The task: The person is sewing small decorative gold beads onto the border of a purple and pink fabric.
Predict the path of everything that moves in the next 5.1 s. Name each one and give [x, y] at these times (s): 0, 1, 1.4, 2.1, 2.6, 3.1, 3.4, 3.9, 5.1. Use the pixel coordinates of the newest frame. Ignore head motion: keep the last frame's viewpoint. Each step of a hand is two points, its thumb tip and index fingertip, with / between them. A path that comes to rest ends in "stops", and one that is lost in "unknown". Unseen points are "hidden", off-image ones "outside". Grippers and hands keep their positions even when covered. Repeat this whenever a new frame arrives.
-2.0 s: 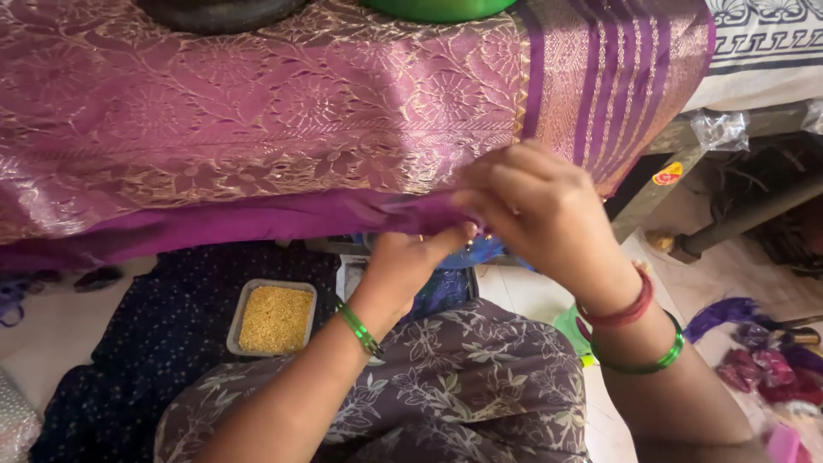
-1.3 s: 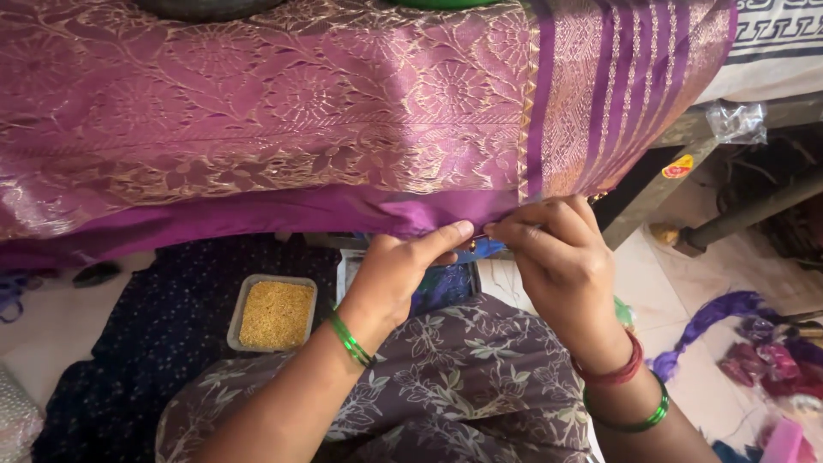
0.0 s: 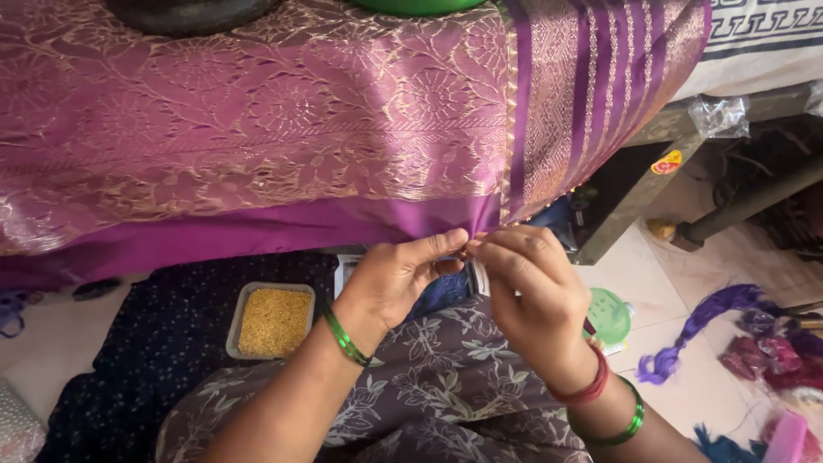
purple and pink saree with gold pattern: [360, 131] [355, 129] [349, 126] [348, 124] [346, 125] [336, 128] [337, 117] stops
sewing needle with thread: [473, 242] [476, 247] [503, 250] hidden hidden [503, 271] [491, 252] [464, 211] [424, 228]
left hand: [449, 234]/[462, 237] [450, 240]/[451, 235] [444, 236]/[440, 245] [444, 233]/[439, 234] [435, 227]/[440, 230] [429, 227]/[426, 219] [427, 220]/[425, 216] [411, 215]/[448, 224] [409, 216]/[432, 226]
right hand: [486, 253]/[479, 245] [475, 254]/[498, 232] [515, 255]/[519, 236] unknown

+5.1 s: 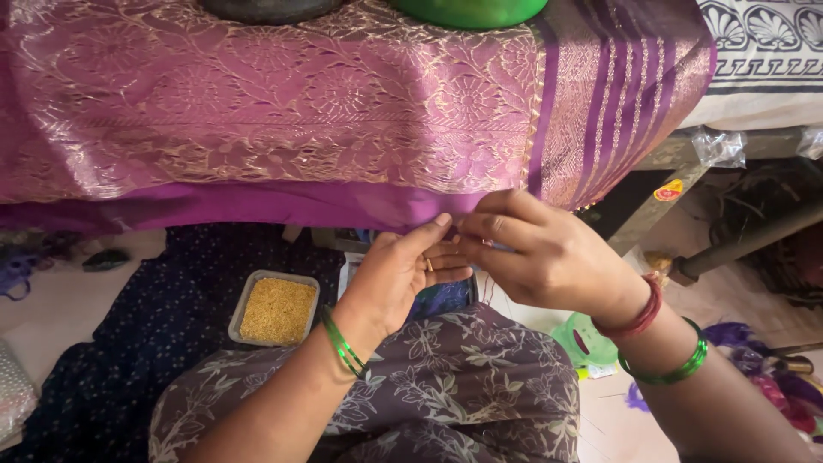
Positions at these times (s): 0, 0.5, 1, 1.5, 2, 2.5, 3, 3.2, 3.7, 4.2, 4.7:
purple and pink saree with gold pattern: [378, 118] [375, 115] [381, 119] [389, 118] [385, 110] [389, 111] [397, 125] [391, 126] [389, 121] [395, 123] [397, 128]
sewing needle with thread: [457, 230] hidden hidden hidden hidden [480, 232] [465, 235] [463, 240] [471, 241] hidden hidden
left hand: [439, 220]/[458, 231] [437, 215]/[465, 228] [428, 217]/[443, 235] [439, 222]/[441, 241] [453, 221]/[441, 251] [449, 225]/[442, 262] [466, 240]/[467, 248] [452, 233]/[463, 245] [452, 231]/[445, 260] [449, 234]/[451, 262] [451, 239]/[461, 254]
right hand: [484, 260]/[461, 244] [451, 368]/[439, 355] unknown

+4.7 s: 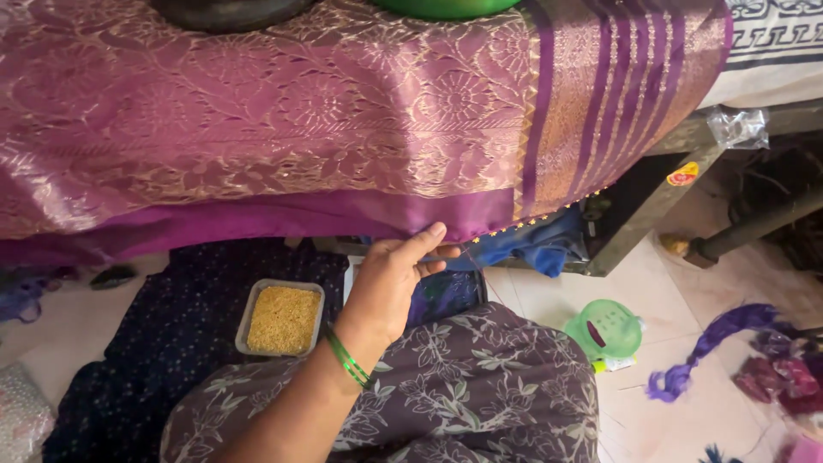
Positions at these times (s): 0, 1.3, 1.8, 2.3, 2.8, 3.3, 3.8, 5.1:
purple and pink saree with gold pattern: [373, 121] hidden [345, 133] [341, 128] [347, 118] [352, 109] [349, 103] [325, 101]
large black-handled scissors: hidden [584, 416] [641, 432] [705, 449] [536, 305] [509, 283] [503, 277] [415, 250]
left hand: [434, 229]/[445, 244] [346, 268]/[346, 253] [357, 210]/[368, 192] [407, 192]/[410, 199] [410, 206]/[415, 208] [410, 218]/[409, 201] [362, 200]/[371, 201] [241, 211]/[273, 216]
right hand: [650, 462]/[646, 449] [596, 376]/[599, 369] unknown

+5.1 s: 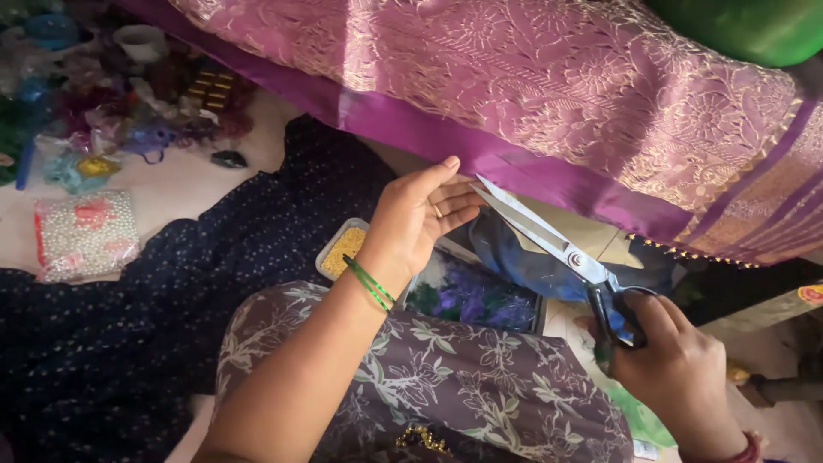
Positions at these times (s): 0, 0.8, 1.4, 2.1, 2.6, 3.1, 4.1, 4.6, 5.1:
purple and pink saree with gold pattern: [547, 96] [542, 87] [558, 110] [558, 110] [558, 110] [541, 73] [472, 80] [499, 92] [509, 98]
large black-handled scissors: [581, 264] [541, 383] [521, 429] outside stops
left hand: [448, 162]/[465, 177] [460, 163]/[468, 171] [603, 232]/[606, 237] [494, 334]/[509, 341] [569, 309]/[536, 299] outside [681, 169]/[713, 159] outside outside
right hand: [592, 321]/[625, 300] [596, 425]/[587, 395] unknown

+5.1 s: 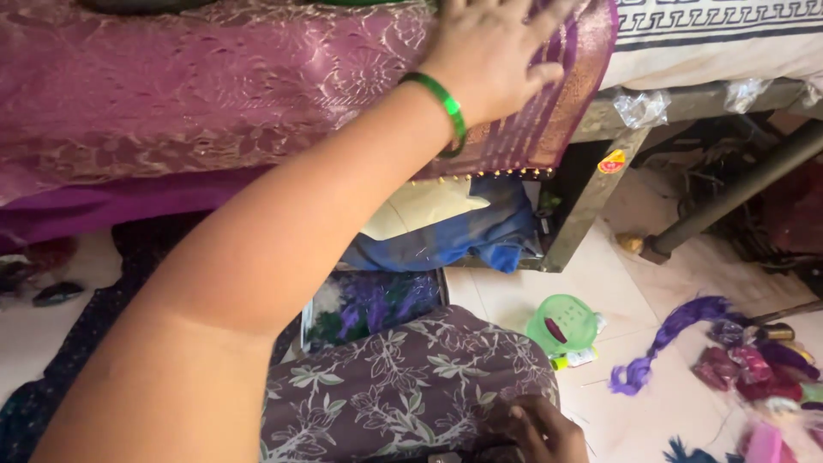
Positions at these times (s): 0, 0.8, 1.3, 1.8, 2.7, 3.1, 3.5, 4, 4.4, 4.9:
purple and pink saree with gold pattern: [276, 100] [274, 155] stops
large black-handled scissors: [447, 458] [447, 458] [447, 458] [422, 414] [494, 419] [399, 387] stops
sewing needle with thread: hidden [493, 352] [402, 358] hidden hidden hidden hidden [430, 351] [431, 355] [444, 366]
left hand: [557, 71]/outside [353, 398]/[358, 398] outside/[338, 456] [300, 443]/[307, 436] [333, 444]/[332, 432] [326, 435]/[335, 426] [325, 451]/[335, 440] [320, 451]/[328, 443] [221, 325]/[228, 334] [231, 301]/[223, 303]
right hand: [516, 411]/[515, 399] [504, 362]/[505, 344] [420, 372]/[412, 357] [419, 420]/[415, 408] [516, 445]/[528, 430] [538, 356]/[539, 358] [500, 324]/[503, 321] [445, 350]/[449, 335] [442, 355]/[445, 340] [454, 371]/[455, 354]

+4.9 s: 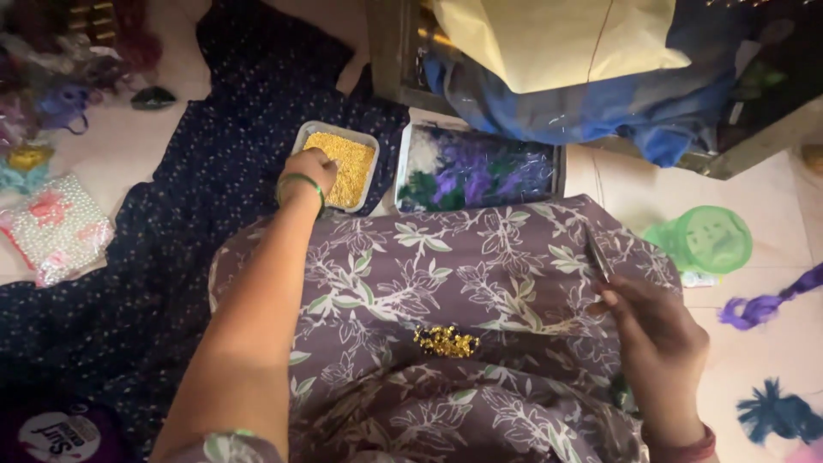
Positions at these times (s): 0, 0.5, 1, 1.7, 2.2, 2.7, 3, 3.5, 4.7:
sewing needle with thread: [597, 291] [525, 261] [530, 258] [528, 265] [513, 273] [518, 277] [511, 282] [513, 282] [513, 276]
left hand: [337, 167]/[328, 168] [424, 202]/[432, 197] [505, 252]/[517, 241] [508, 261]/[518, 251] [456, 192]/[526, 174] [454, 190]/[525, 174] [453, 191]/[526, 175] [451, 190]/[526, 176] [472, 211]/[543, 194]
right hand: [611, 299]/[614, 280] [553, 276]/[545, 256] [540, 283]/[549, 263] [539, 285]/[544, 269] [523, 295]/[526, 280] [529, 296]/[529, 286] [524, 302]/[525, 293] [523, 302]/[527, 293] [520, 294]/[523, 277]

